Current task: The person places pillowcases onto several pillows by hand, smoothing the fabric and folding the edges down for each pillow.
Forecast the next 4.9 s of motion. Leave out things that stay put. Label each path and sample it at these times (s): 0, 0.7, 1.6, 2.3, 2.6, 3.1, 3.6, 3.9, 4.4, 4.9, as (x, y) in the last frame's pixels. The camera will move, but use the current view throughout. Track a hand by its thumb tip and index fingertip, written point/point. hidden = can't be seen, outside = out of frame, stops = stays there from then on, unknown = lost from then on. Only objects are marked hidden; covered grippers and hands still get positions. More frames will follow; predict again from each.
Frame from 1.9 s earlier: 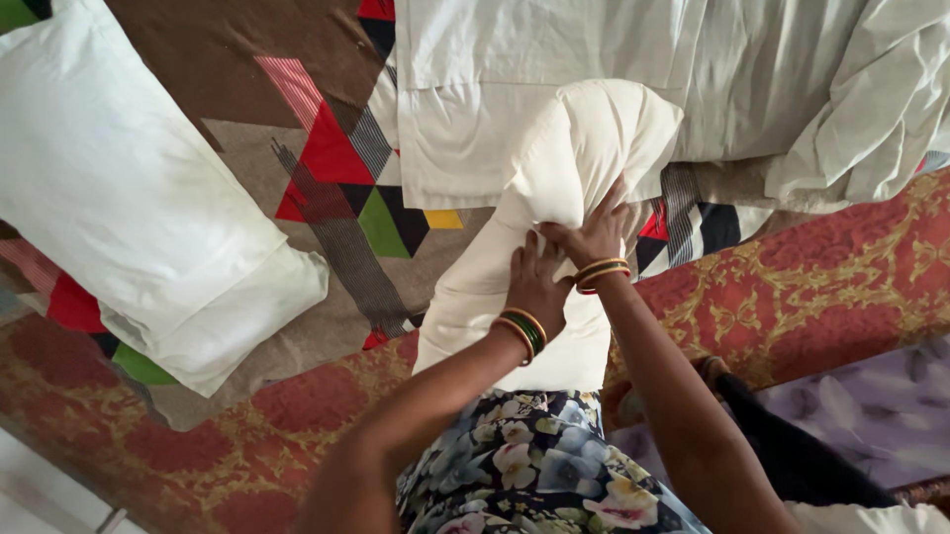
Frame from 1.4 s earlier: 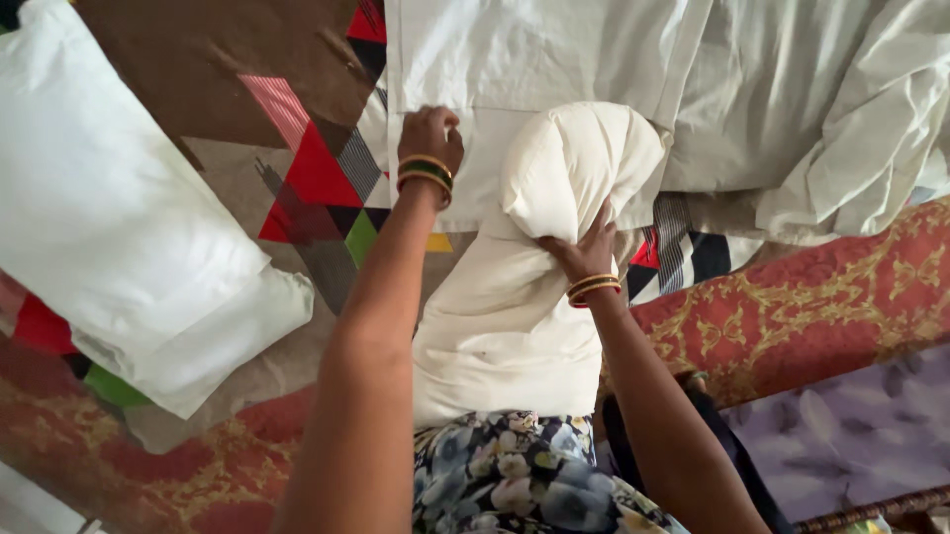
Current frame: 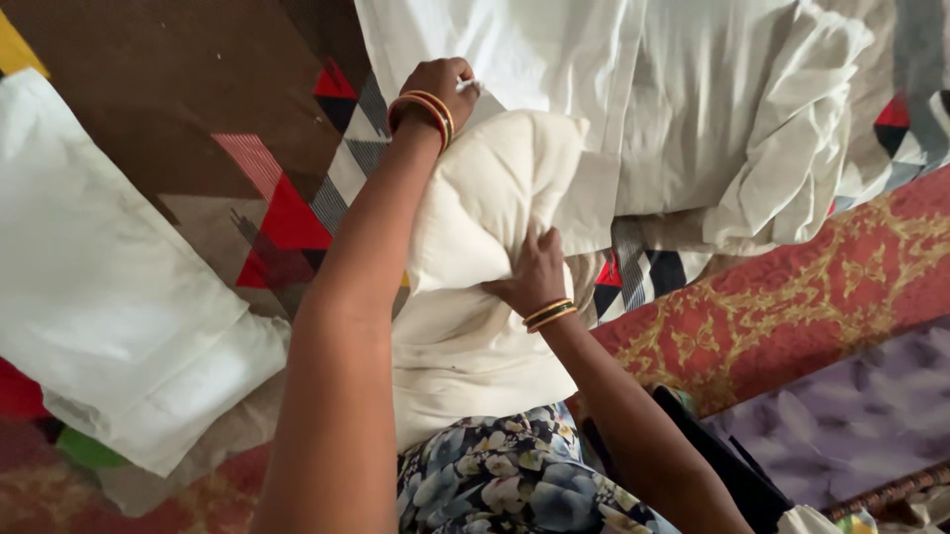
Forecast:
cream pillow: (482, 274) (487, 271) (511, 272) (505, 248) (511, 242) (462, 185) (491, 172) (523, 200) (592, 184) (597, 226)
white pillowcase: (527, 59) (536, 52) (489, 63) (479, 87) (483, 75) outside outside outside outside (687, 59)
left hand: (478, 85)/(467, 86) (486, 81)/(472, 75) (536, 203)/(555, 187) (426, 218)/(397, 191) (405, 219)/(382, 210) (526, 378)/(454, 291) (426, 308)/(400, 251) (448, 315)/(422, 246) (548, 292)/(584, 232) (554, 264)/(568, 205)
right hand: (483, 287)/(531, 215) (492, 247)/(528, 186) (502, 160)/(535, 120) (593, 227)/(615, 215) (587, 267)/(580, 242) (481, 165)/(494, 134) (529, 58)/(553, 1) (536, 55)/(531, 54) (560, 122)/(562, 91) (595, 182)/(592, 176)

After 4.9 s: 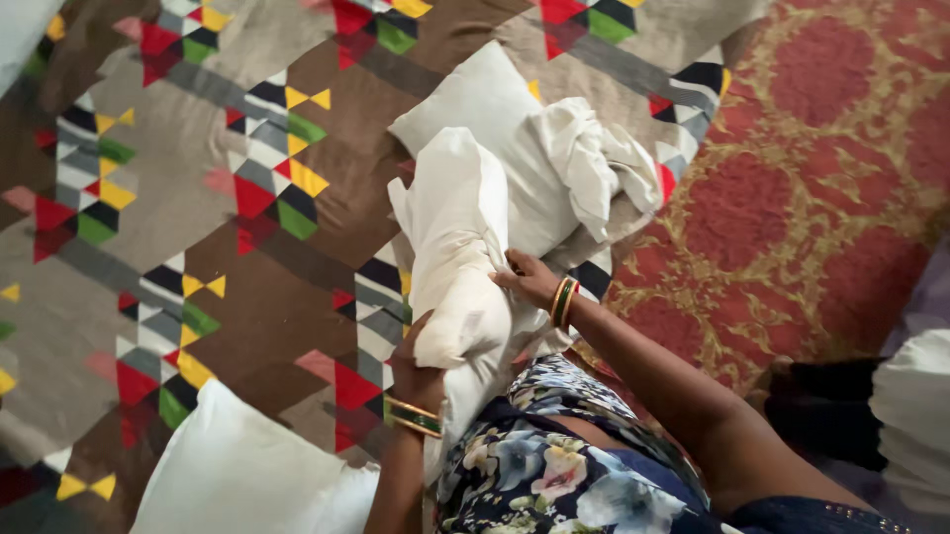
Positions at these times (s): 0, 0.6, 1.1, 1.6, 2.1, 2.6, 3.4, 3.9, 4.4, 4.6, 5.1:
cream pillow: (463, 304) (468, 286) (487, 309) (488, 322) (515, 315) (539, 331) (564, 331) (570, 321) (534, 349) (540, 351) (552, 360)
white pillowcase: (453, 200) (490, 195) (518, 227) (530, 226) (528, 219) (507, 245) (462, 245) (464, 244) (440, 260) (439, 259) (429, 251)
left hand: (455, 340)/(437, 306) (457, 334)/(448, 289) (573, 372)/(573, 299) (380, 289)/(379, 283) (437, 339)/(441, 331) (474, 330)/(472, 320) (485, 302)/(485, 297) (509, 339)/(498, 321) (467, 309)/(453, 300) (458, 305)/(461, 306) (460, 284)/(465, 285)
right hand: (489, 275)/(498, 270) (518, 334)/(507, 310) (626, 344)/(625, 335) (517, 395)/(486, 334) (628, 359)/(592, 317) (583, 297)/(582, 282) (512, 298)/(501, 266) (540, 254)/(539, 248) (494, 312)/(495, 303) (491, 320)/(488, 304) (491, 330)/(484, 300)

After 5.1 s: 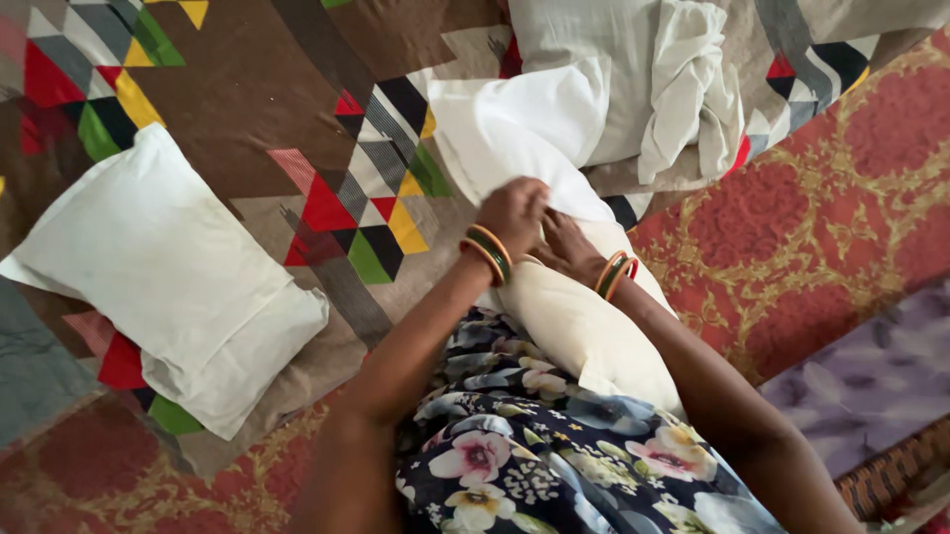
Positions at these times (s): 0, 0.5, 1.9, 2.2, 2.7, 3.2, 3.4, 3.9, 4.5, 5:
cream pillow: (572, 304) (564, 311) (539, 264) (525, 260) (545, 262) (521, 257) (521, 259) (520, 260) (518, 265) (527, 275)
white pillowcase: (520, 133) (537, 166) (498, 155) (494, 153) (497, 134) (499, 143) (498, 132) stops
left hand: (547, 188)/(546, 191) (522, 258)/(519, 248) (457, 319)/(453, 304) (474, 386)/(479, 360) (545, 210)/(536, 178) (509, 200)/(505, 197) (529, 197)/(537, 190) (508, 201)/(512, 192) (519, 183)/(518, 179) (549, 181)/(548, 164)
right hand: (529, 248)/(531, 215) (521, 227)/(509, 201) (547, 208)/(541, 189) (573, 241)/(556, 243) (596, 272)/(585, 248) (591, 242)/(585, 227) (570, 238)/(561, 220) (574, 247)/(566, 230) (566, 243)/(560, 222) (567, 245)/(563, 216)

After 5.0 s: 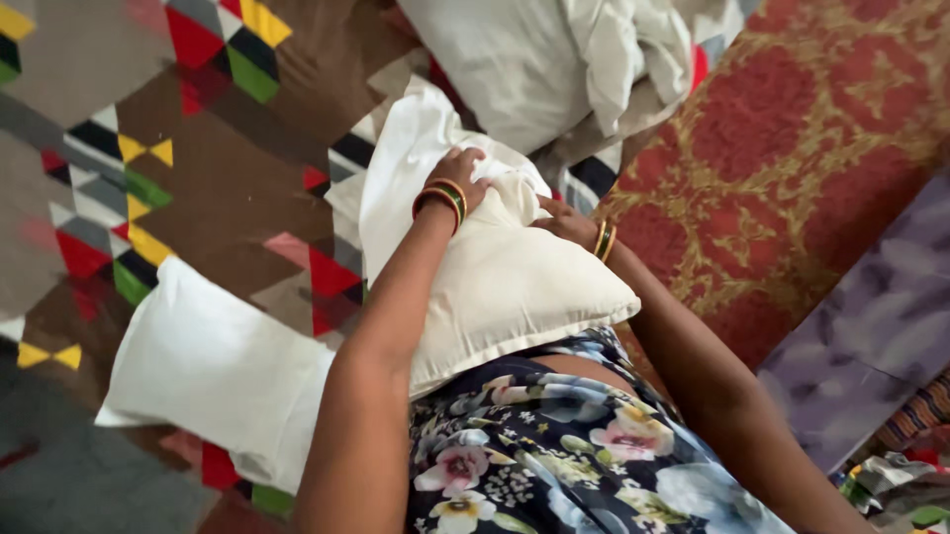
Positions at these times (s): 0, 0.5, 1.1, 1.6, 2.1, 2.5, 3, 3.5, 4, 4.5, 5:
cream pillow: (505, 274) (501, 298) (494, 302) (482, 303) (477, 273) (366, 241) (372, 268) (428, 239) (379, 224) (514, 166) (504, 187)
white pillowcase: (416, 156) (403, 168) (399, 179) (395, 183) (427, 164) (426, 187) (402, 162) (425, 169) (433, 180) (400, 162) (400, 158)
left hand: (486, 180)/(480, 163) (479, 179)/(479, 176) (482, 209)/(484, 207) (451, 220)/(454, 215) (490, 358)/(445, 267) (368, 250)/(325, 225) (381, 308)/(342, 287) (420, 279)/(383, 262) (382, 240)/(311, 222) (467, 237)/(453, 208) (422, 274)/(431, 267)
right hand: (532, 231)/(519, 203) (502, 244)/(509, 213) (509, 240)/(505, 221) (502, 231)/(485, 220) (527, 242)/(510, 234) (425, 162)/(434, 152) (408, 235)/(397, 214) (401, 338)/(377, 305) (490, 197)/(463, 150) (588, 145)/(572, 127) (548, 221)/(480, 221)

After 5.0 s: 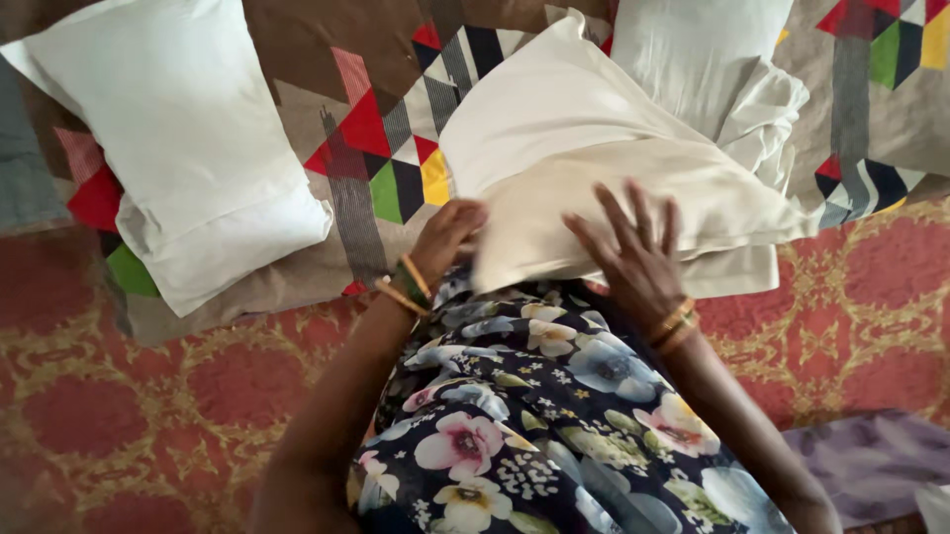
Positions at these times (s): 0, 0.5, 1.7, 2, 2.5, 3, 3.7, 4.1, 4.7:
cream pillow: (616, 200) (636, 143) (599, 139) (578, 146) (565, 209) (573, 212) (613, 222) (619, 254) (582, 207)
white pillowcase: (549, 104) (515, 93) (499, 80) (501, 73) (548, 114) (543, 97) (595, 62) (646, 22) (659, 12)
left hand: (482, 212)/(483, 213) (506, 156)/(502, 157) (481, 284)/(482, 245) (506, 224)/(493, 195) (497, 237)/(496, 227) (505, 165)/(503, 153) (588, 119)/(589, 116) (655, 187)/(655, 188) (613, 151)/(667, 116)
right hand: (619, 256)/(577, 210) (641, 105)/(665, 59) (608, 95)/(645, 61) (575, 105)/(607, 67) (575, 272)/(588, 198) (589, 266)/(592, 225) (616, 289)/(648, 234) (594, 269)/(633, 207) (601, 195)/(628, 150)

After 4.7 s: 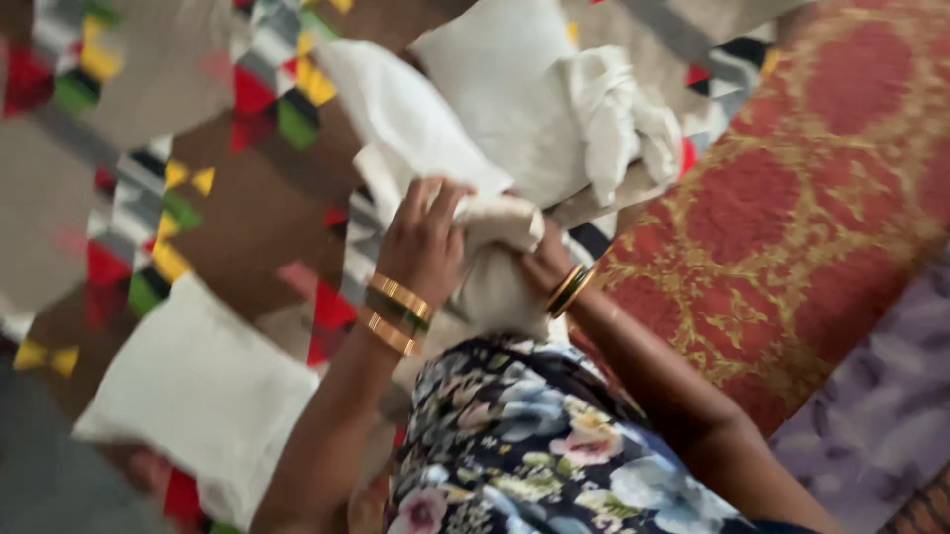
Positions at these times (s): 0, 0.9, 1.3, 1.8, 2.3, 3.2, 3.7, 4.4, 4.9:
cream pillow: (497, 260) (463, 232) (448, 229) (432, 235) (434, 231) (457, 226) (379, 242) (409, 216) (408, 248)
white pillowcase: (416, 133) (396, 122) (381, 138) (371, 141) (371, 138) (376, 207) (375, 184) (367, 214) (335, 211)
left hand: (458, 228)/(470, 187) (390, 211)/(392, 210) (380, 211)/(378, 213) (352, 229)/(355, 226) (369, 218)/(362, 216) (503, 311)/(482, 311) (361, 272)/(360, 262) (420, 294)/(393, 280) (400, 267)/(374, 262)
right hand: (506, 241)/(503, 199) (459, 197)/(461, 122) (439, 192)/(433, 121) (419, 212)/(417, 138) (430, 211)/(424, 144) (435, 181)/(417, 150) (407, 298)/(376, 255) (352, 253)/(333, 200) (430, 234)/(417, 190)

